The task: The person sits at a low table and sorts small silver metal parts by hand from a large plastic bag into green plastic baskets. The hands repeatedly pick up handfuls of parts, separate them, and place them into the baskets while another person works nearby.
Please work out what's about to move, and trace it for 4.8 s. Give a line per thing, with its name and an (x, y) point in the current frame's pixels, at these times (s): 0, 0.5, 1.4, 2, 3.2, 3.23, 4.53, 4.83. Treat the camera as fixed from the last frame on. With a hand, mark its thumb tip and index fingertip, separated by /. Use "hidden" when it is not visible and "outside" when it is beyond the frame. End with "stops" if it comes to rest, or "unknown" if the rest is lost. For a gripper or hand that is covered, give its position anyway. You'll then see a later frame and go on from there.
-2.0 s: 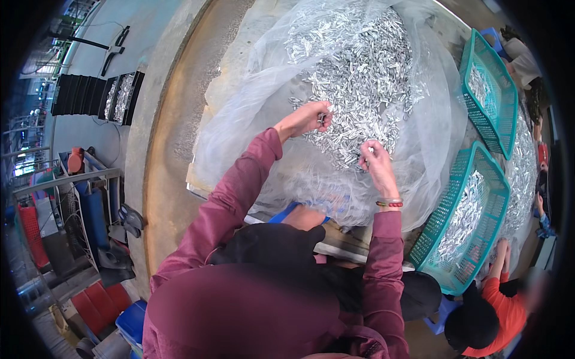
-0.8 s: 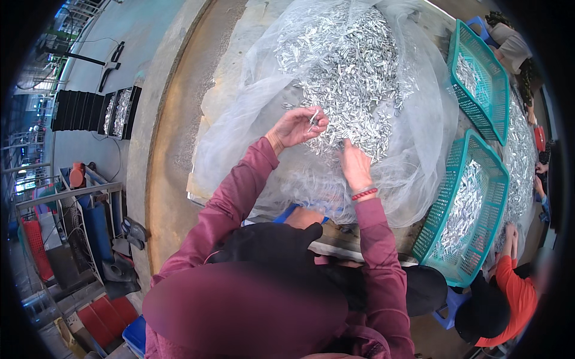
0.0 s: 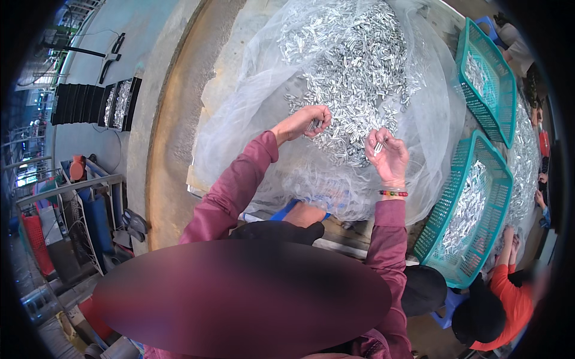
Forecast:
handful of small silver metal parts: (379, 148) (377, 147) (372, 145) hidden hidden hidden (370, 159) (360, 154)
handful of small silver metal parts: (315, 124) (311, 119) (302, 108) hidden (320, 125) (322, 125) (326, 109) (355, 125)
left hand: (327, 120)/(328, 124) (335, 133)/(327, 128) (300, 79)/(310, 106) (321, 111)/(318, 110) (330, 109)/(331, 123) (333, 107)/(333, 124) (340, 102)/(337, 111) (362, 132)/(361, 129)
right hand: (387, 134)/(383, 137) (354, 134)/(364, 137) (382, 124)/(373, 134) (345, 117)/(351, 120) (353, 174)/(360, 171) (352, 173)/(359, 170) (378, 144)/(365, 137) (375, 142)/(358, 134)

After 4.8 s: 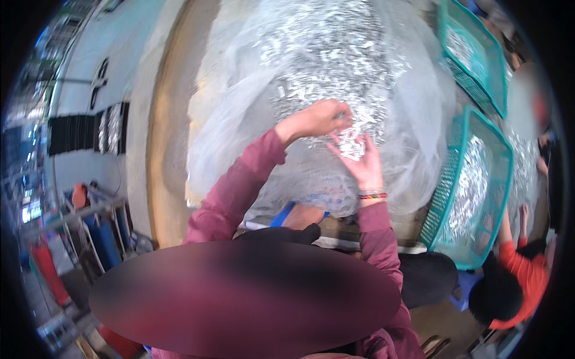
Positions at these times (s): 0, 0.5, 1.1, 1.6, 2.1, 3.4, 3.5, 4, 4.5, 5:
handful of small silver metal parts: (351, 146) (371, 128) (409, 152) (491, 216) hidden hidden hidden hidden hidden hidden
left hand: (349, 124)/(348, 120) (341, 91)/(345, 85) (336, 118)/(341, 112) (335, 123)/(340, 119) (332, 93)/(333, 92) (304, 113)/(307, 114) (309, 115)/(310, 119) (321, 142)/(321, 141) (330, 109)/(329, 101) (308, 139)/(300, 137)
right hand: (365, 132)/(346, 125) (390, 114)/(371, 96) (427, 137)/(425, 144) (507, 213)/(498, 205) (499, 205)/(499, 196) (371, 144)/(386, 141) (375, 151)/(390, 148) (385, 142)/(383, 152) (405, 155)/(405, 139) (374, 151)/(372, 153)

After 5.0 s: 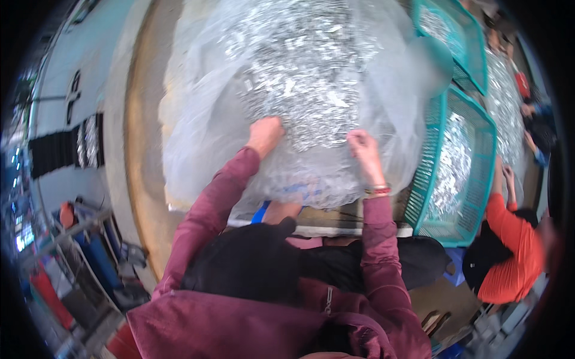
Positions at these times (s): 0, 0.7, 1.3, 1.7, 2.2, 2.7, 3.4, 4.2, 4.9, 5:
left hand: (282, 131)/(273, 130) (322, 135)/(329, 125) (309, 125)/(316, 119) (298, 132)/(307, 121) (293, 125)/(292, 121) (291, 124)/(304, 124) (303, 122)/(311, 120) (299, 81)/(311, 83) (342, 113)/(332, 102) (344, 122)/(336, 113)
right hand: (349, 137)/(347, 139) (345, 120)/(342, 126) (334, 129)/(328, 126) (340, 126)/(328, 128) (340, 126)/(327, 126) (336, 131)/(325, 119) (349, 127)/(335, 114) (365, 139)/(361, 130) (381, 136)/(377, 131) (386, 121)/(383, 119)

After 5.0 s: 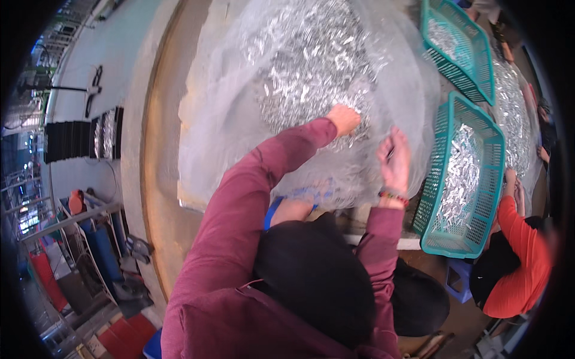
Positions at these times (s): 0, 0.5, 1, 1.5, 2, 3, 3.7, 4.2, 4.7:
handful of small silver metal parts: hidden hidden (389, 119) (368, 118) (350, 118) (359, 113) (356, 117) (353, 120) hidden
left hand: (356, 130)/(348, 121) (320, 97)/(314, 99) (297, 81)/(295, 98) (289, 90)/(283, 100) (311, 124)/(308, 123) (324, 96)/(325, 99) (311, 116)/(307, 118) (283, 89)/(294, 91) (310, 121)/(308, 114)
right hand: (394, 127)/(392, 125) (365, 141)/(366, 136) (396, 112)/(390, 116) (351, 107)/(358, 108) (349, 114)/(353, 118) (363, 107)/(356, 108) (345, 111)/(346, 116) (346, 109)/(345, 113) (340, 125)/(345, 126)

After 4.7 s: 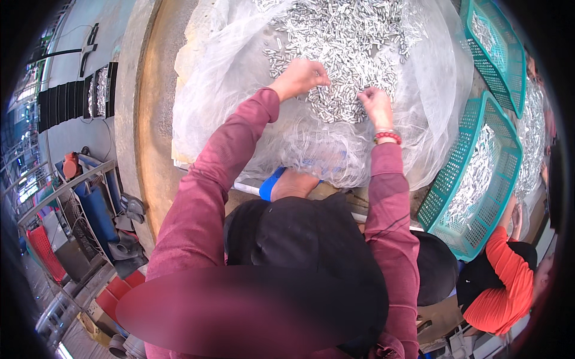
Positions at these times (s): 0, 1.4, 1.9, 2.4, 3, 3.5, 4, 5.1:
handful of small silver metal parts: hidden (406, 84) (391, 88) (379, 91) (367, 90) (432, 93) hidden hidden
handful of small silver metal parts: hidden (318, 56) hidden hidden (301, 68) hidden hidden hidden
left hand: (328, 84)/(325, 76) (333, 46)/(344, 47) (333, 55)/(329, 57) (334, 60)/(334, 63) (315, 56)/(319, 62) (337, 69)/(330, 67) (319, 54)/(317, 65) (307, 76)/(308, 76)
right hand: (359, 93)/(364, 95) (411, 65)/(401, 66) (346, 81)/(354, 86) (366, 84)/(367, 89) (368, 79)/(366, 81) (439, 68)/(425, 80) (371, 95)/(375, 93) (375, 74)/(376, 76)

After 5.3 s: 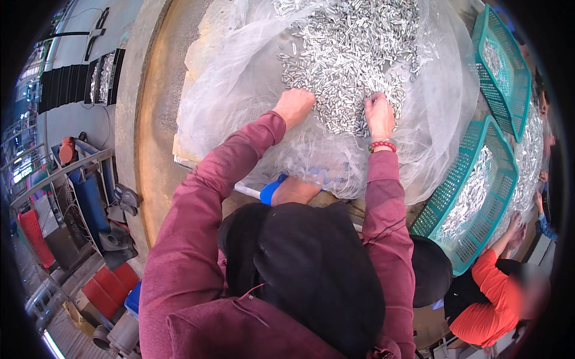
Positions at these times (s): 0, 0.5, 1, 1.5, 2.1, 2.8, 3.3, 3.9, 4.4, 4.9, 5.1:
handful of small silver metal parts: hidden (420, 116) (392, 102) (393, 107) (394, 114) (411, 117) (400, 113) (398, 121) (480, 235) hidden hidden
handful of small silver metal parts: hidden (334, 78) (321, 68) (304, 56) (322, 62) (340, 69) (377, 93) (417, 128) hidden hidden hidden
left hand: (307, 105)/(304, 103) (344, 73)/(348, 77) (347, 94)/(340, 85) (303, 40)/(299, 43) (348, 96)/(345, 91) (346, 52)/(352, 61) (350, 88)/(344, 79) (415, 124)/(428, 120) (383, 47)/(379, 40) (358, 127)/(369, 125) (358, 93)/(362, 89)
right hand: (368, 98)/(373, 101) (435, 96)/(424, 106) (401, 82)/(389, 85) (355, 86)/(359, 89) (396, 101)/(391, 102) (429, 103)/(419, 85) (422, 114)/(401, 89) (413, 105)/(407, 91) (489, 242)/(490, 229) (449, 132)/(466, 123) (406, 104)/(407, 94)

